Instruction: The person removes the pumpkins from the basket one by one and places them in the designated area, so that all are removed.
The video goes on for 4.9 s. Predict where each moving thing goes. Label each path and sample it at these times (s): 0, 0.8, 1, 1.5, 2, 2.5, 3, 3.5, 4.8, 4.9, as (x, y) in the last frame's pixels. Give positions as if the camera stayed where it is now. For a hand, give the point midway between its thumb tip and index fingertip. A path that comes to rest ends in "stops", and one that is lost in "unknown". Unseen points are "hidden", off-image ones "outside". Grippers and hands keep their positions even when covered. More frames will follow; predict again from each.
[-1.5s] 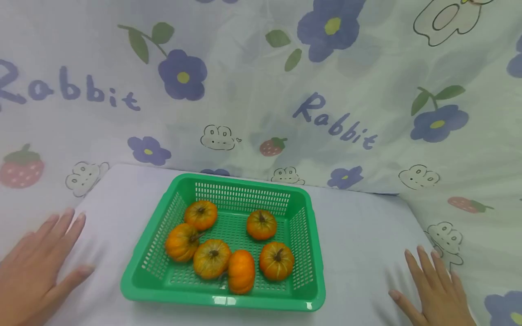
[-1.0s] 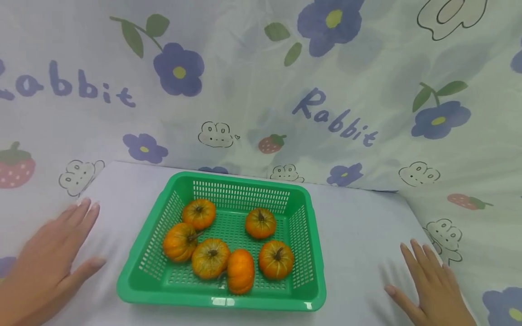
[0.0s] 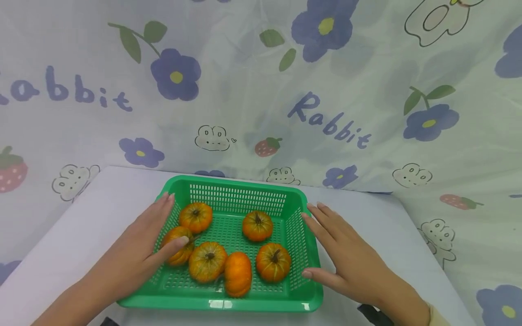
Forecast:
small orange pumpkin: (237, 274) (237, 274) (237, 274) (238, 271) (240, 253) (234, 232) stops
left hand: (168, 219) (140, 215) stops
right hand: (296, 244) (255, 237) (243, 228) (226, 234) (233, 224) (242, 226) (246, 231) (246, 241) (255, 228) (257, 227)

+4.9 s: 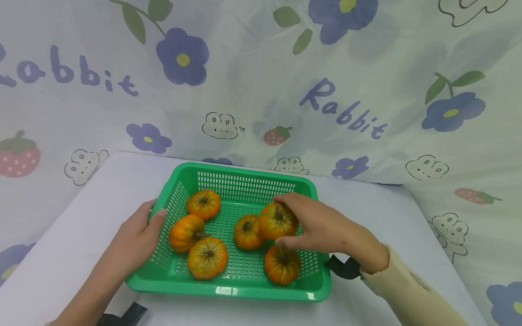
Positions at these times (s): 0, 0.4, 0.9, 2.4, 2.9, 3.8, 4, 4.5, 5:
small orange pumpkin: (278, 220) (289, 219) (313, 221) (346, 213) (342, 216) (335, 218) stops
right hand: (266, 220) (277, 220) (302, 223) (339, 213) (336, 215) (327, 217) stops

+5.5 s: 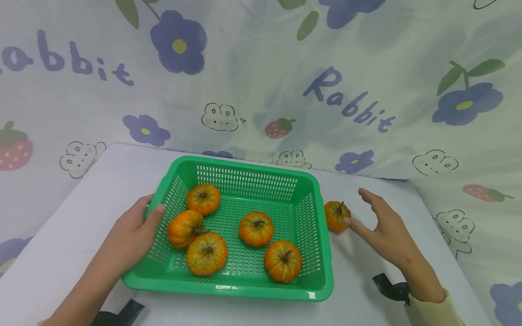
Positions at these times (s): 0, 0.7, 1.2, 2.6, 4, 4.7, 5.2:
small orange pumpkin: (283, 261) (283, 261) (283, 261) (279, 260) (276, 251) (272, 243) (272, 239)
right hand: (344, 205) (285, 245) (267, 251) (263, 257) (262, 254) (259, 244) (259, 240)

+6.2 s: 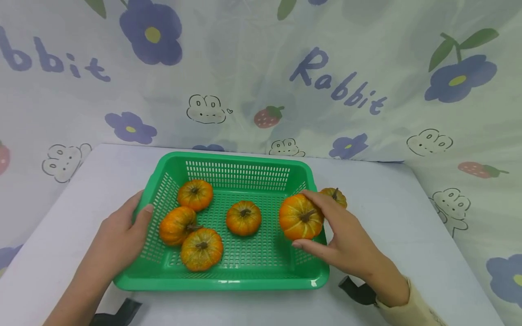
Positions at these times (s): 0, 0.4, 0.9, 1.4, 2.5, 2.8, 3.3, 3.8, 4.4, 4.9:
small orange pumpkin: (301, 218) (329, 205) (361, 200) (373, 201) (361, 206) stops
right hand: (290, 219) (320, 206) (352, 198) (364, 199) (351, 204) (350, 203) (356, 203) (353, 193) (284, 227) (225, 243)

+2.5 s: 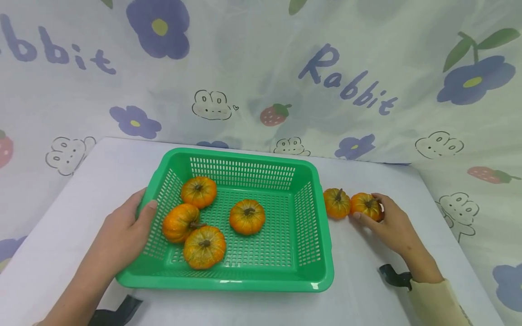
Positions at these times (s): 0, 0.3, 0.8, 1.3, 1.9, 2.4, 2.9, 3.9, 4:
right hand: (356, 206) (355, 205) (362, 205) (360, 195) (290, 229) (229, 244) (225, 208) (236, 211) (236, 212)

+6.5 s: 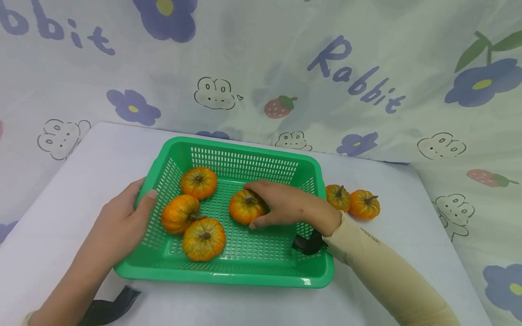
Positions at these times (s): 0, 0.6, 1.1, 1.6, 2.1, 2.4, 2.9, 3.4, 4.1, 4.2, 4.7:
small orange pumpkin: (247, 207) (246, 201) (247, 199) (245, 208) (282, 217) (307, 224) (330, 218) (350, 209) (378, 198) stops
right hand: (236, 208) (236, 201) (236, 199) (238, 208) (274, 217) (300, 223) (324, 218) (342, 209) (373, 199) stops

